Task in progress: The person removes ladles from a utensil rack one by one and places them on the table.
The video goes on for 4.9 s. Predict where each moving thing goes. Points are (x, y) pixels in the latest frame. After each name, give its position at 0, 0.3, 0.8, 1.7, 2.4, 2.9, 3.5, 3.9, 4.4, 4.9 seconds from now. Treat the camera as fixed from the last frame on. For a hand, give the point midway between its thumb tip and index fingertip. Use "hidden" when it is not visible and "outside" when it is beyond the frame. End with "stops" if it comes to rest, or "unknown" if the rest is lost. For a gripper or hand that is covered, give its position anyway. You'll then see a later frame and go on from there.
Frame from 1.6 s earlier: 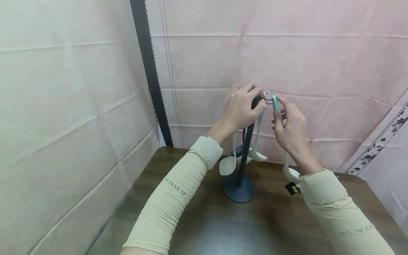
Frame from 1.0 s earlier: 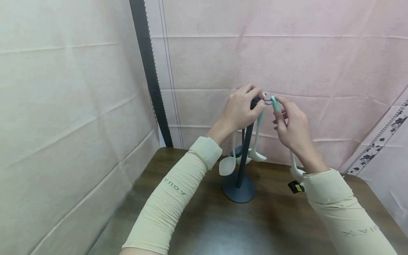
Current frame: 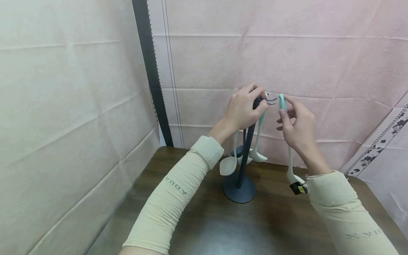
white ladle with mint handle: (290, 150) (295, 148) (297, 148) (305, 156) (313, 164) (318, 172) (326, 180) (327, 186) (329, 198) (332, 207)
right hand: (279, 102) (285, 102) (289, 104) (300, 110) (309, 116) (314, 123) (319, 128) (320, 133) (317, 145) (319, 153)

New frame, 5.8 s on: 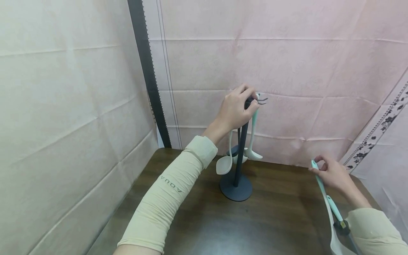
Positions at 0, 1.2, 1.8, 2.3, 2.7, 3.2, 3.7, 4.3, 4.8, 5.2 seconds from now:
white ladle with mint handle: (330, 210) (327, 218) (325, 221) (324, 223) (323, 224) (322, 226) (320, 226) stops
right hand: (311, 165) (307, 178) (306, 183) (304, 186) (303, 188) (302, 191) (301, 194) stops

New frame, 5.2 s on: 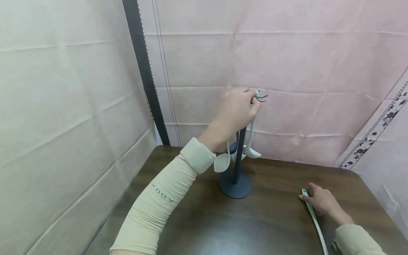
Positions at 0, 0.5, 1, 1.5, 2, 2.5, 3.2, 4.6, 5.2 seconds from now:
left hand: (254, 99) (258, 100) (253, 101) (255, 100) (260, 97) (262, 95) (261, 96) stops
right hand: (300, 193) (301, 194) (301, 194) (301, 194) (302, 193) (296, 182) (289, 176) (282, 152) (276, 138)

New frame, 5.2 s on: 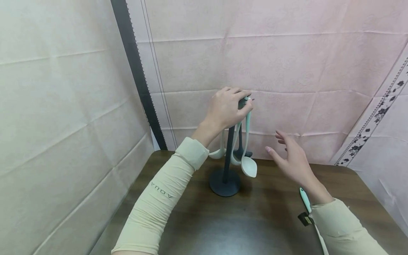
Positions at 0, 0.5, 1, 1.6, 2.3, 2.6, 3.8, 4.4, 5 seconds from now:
white ladle with mint handle: (247, 137) (247, 137) (247, 137) (245, 139) (246, 142) (249, 143) (252, 144) stops
right hand: (269, 139) (257, 132) (248, 129) (245, 120) (245, 123) (246, 123) (248, 123) stops

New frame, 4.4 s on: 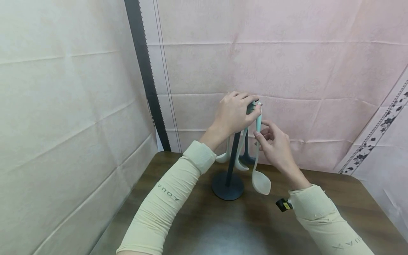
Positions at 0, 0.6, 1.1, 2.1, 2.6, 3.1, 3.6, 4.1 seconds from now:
white ladle with mint handle: (258, 148) (258, 149) (259, 148) (264, 149) (265, 150) (269, 154) (272, 159) (277, 165)
right hand: (255, 127) (255, 127) (255, 128) (261, 127) (262, 128) (266, 132) (269, 136) (274, 140)

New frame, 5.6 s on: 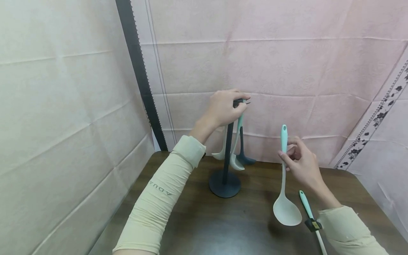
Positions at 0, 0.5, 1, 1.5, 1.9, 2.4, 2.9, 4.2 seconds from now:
white ladle with mint handle: (284, 175) (285, 181) (286, 184) (287, 191) (286, 197) (287, 203) (289, 208) (292, 220)
right hand: (279, 149) (280, 153) (280, 155) (280, 163) (278, 167) (278, 172) (278, 175) (280, 190)

